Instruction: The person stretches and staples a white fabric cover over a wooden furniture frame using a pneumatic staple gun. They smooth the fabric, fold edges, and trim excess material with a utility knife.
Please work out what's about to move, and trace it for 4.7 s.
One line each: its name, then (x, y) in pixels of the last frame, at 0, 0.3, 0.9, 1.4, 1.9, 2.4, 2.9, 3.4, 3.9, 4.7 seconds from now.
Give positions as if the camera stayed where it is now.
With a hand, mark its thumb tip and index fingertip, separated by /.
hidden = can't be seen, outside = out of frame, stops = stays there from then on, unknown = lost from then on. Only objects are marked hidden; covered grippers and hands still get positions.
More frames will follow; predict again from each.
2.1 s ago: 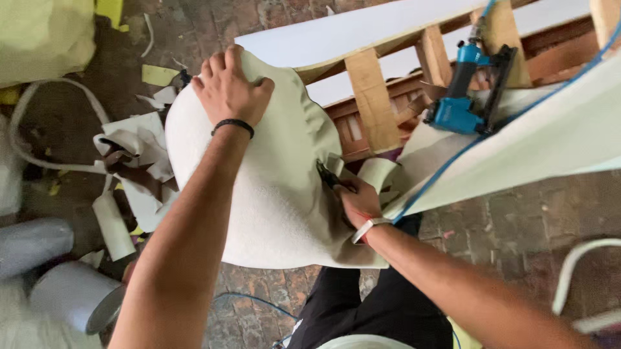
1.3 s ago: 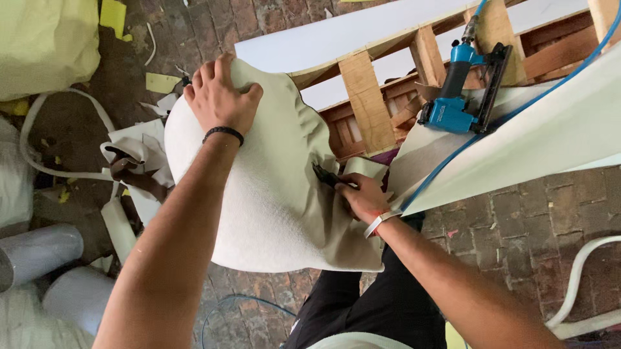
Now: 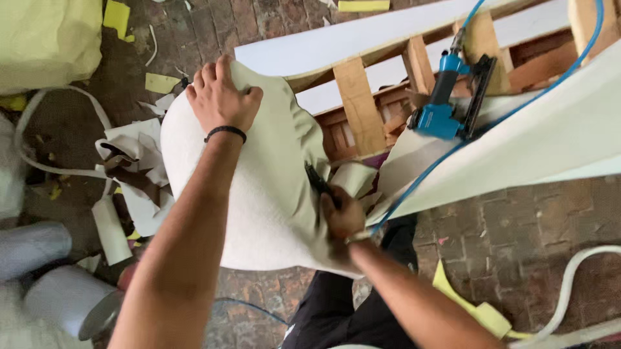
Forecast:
black pliers: (318, 182) (315, 176) (318, 167) (319, 166) (318, 169) (319, 168) (318, 176) (316, 167) (315, 170) (314, 150)
right hand: (326, 185)/(328, 179) (325, 186)/(326, 183) (329, 176)/(324, 168) (328, 173)/(327, 172) (331, 176)/(326, 171) (332, 169)/(336, 172) (325, 183)/(328, 172) (326, 177)/(327, 171) (320, 178)/(322, 164) (325, 158)/(319, 148)

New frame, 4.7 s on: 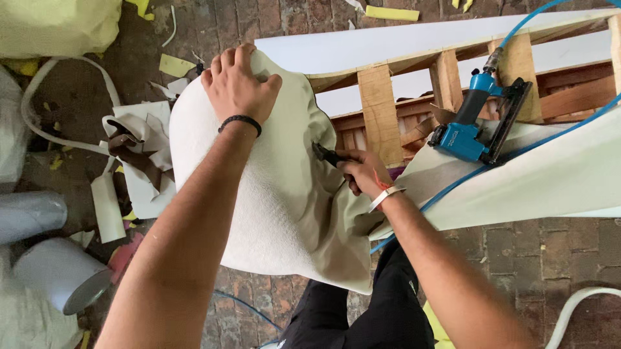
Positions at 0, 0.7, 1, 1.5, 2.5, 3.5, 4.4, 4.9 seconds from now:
black pliers: (329, 156) (318, 162) (322, 159) (322, 160) (326, 139) (318, 143) (324, 129) (325, 124)
right hand: (340, 166)/(334, 155) (324, 166)/(328, 155) (328, 167)/(330, 156) (324, 169)/(329, 158) (340, 142)/(332, 139) (327, 149)/(324, 135) (332, 138)/(327, 127) (340, 126)/(333, 124)

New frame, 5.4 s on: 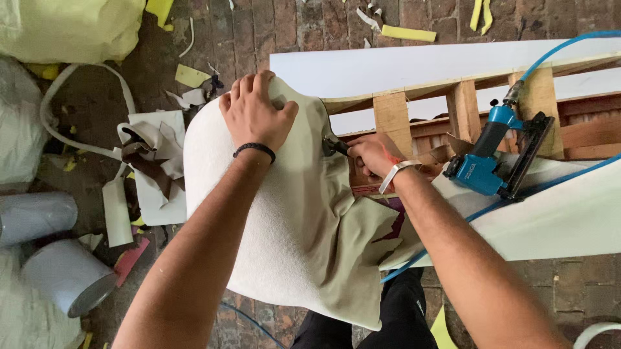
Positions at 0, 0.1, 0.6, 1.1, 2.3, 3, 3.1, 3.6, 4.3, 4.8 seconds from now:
black pliers: (339, 146) (338, 146) (338, 152) (314, 107) (328, 154) (334, 162) (334, 161) (331, 160) stops
white fabric cover: (285, 205) (285, 204) (285, 205) (278, 213) (281, 211) (279, 209) (279, 211) (274, 213) stops
left hand: (287, 107)/(267, 76) (287, 106)/(267, 74) (288, 106)/(267, 74) (286, 122)/(262, 85) (280, 108)/(260, 73) (282, 100)/(280, 96) (284, 102)/(280, 99) (283, 104)/(280, 102) (275, 98)/(276, 96) (276, 102)/(275, 102)
right hand: (352, 151)/(346, 151) (352, 151)/(346, 151) (349, 157)/(343, 155) (328, 114)/(339, 107) (336, 161)/(337, 154) (343, 171)/(342, 167) (345, 166)/(344, 164) (325, 153)/(332, 149) (334, 173)/(337, 166) (342, 164)/(344, 166)

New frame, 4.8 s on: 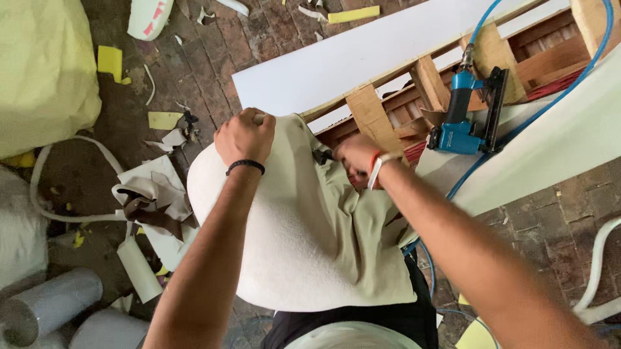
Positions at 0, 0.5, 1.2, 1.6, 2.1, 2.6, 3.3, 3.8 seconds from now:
black pliers: (325, 155) (325, 159) (327, 160) (325, 163) (322, 138) (320, 141) (306, 141) (304, 124)
white fabric cover: (291, 218) (293, 219) (294, 217) (291, 218) (296, 227) (295, 232) (294, 232) (295, 221)
right hand: (339, 155)/(340, 156) (330, 170)/(330, 165) (331, 166)/(332, 157) (327, 164)/(331, 151) (327, 147)/(326, 137) (333, 146)/(328, 138) (315, 143)/(315, 150) (313, 129)/(314, 135)

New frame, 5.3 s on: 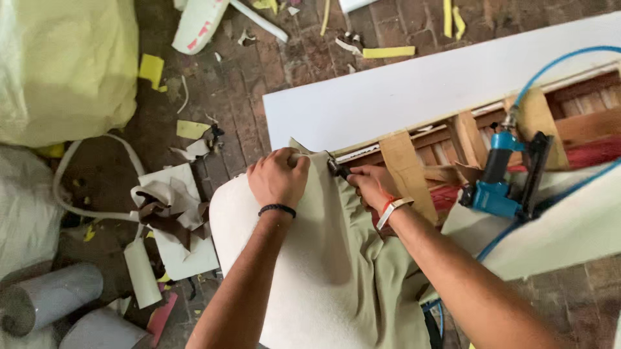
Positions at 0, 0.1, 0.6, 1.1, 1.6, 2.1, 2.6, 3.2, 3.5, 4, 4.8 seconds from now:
black pliers: (340, 171) (343, 176) (346, 169) (337, 170) (337, 175) (342, 179) (341, 172) (377, 179) (372, 202) (382, 194) (400, 184)
right hand: (349, 173)/(347, 170) (354, 180)/(350, 177) (361, 165)/(361, 169) (348, 171)/(353, 175) (349, 179)/(347, 176) (348, 178)/(350, 171) (351, 179)/(350, 172) (365, 190)/(371, 187) (371, 225)/(379, 207) (375, 222)/(382, 202) (392, 208)/(402, 187)

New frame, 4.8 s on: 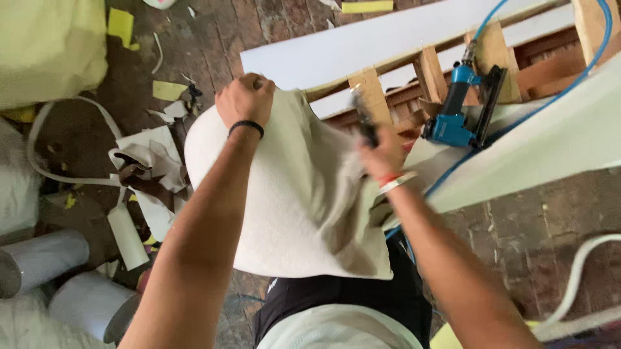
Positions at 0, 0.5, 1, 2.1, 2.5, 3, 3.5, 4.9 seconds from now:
black pliers: (365, 118) (382, 105) (399, 100) (300, 117) (297, 108) (313, 115) (320, 180) (154, 130)
white fabric cover: (290, 189) (292, 183) (289, 183) (248, 190) (247, 192) (247, 195) (255, 220) (198, 205)
left hand: (266, 85)/(264, 86) (263, 82)/(263, 84) (264, 84)/(267, 73) (262, 140)/(247, 104) (258, 140)/(238, 102) (258, 159)/(251, 112) (186, 168)/(209, 158) (232, 104)/(247, 122)
right hand: (357, 141)/(367, 122) (373, 129)/(380, 117) (379, 126)/(387, 114) (291, 139)/(298, 142) (288, 130)/(296, 127) (302, 134)/(309, 129) (300, 174)/(317, 186) (157, 104)/(150, 127)

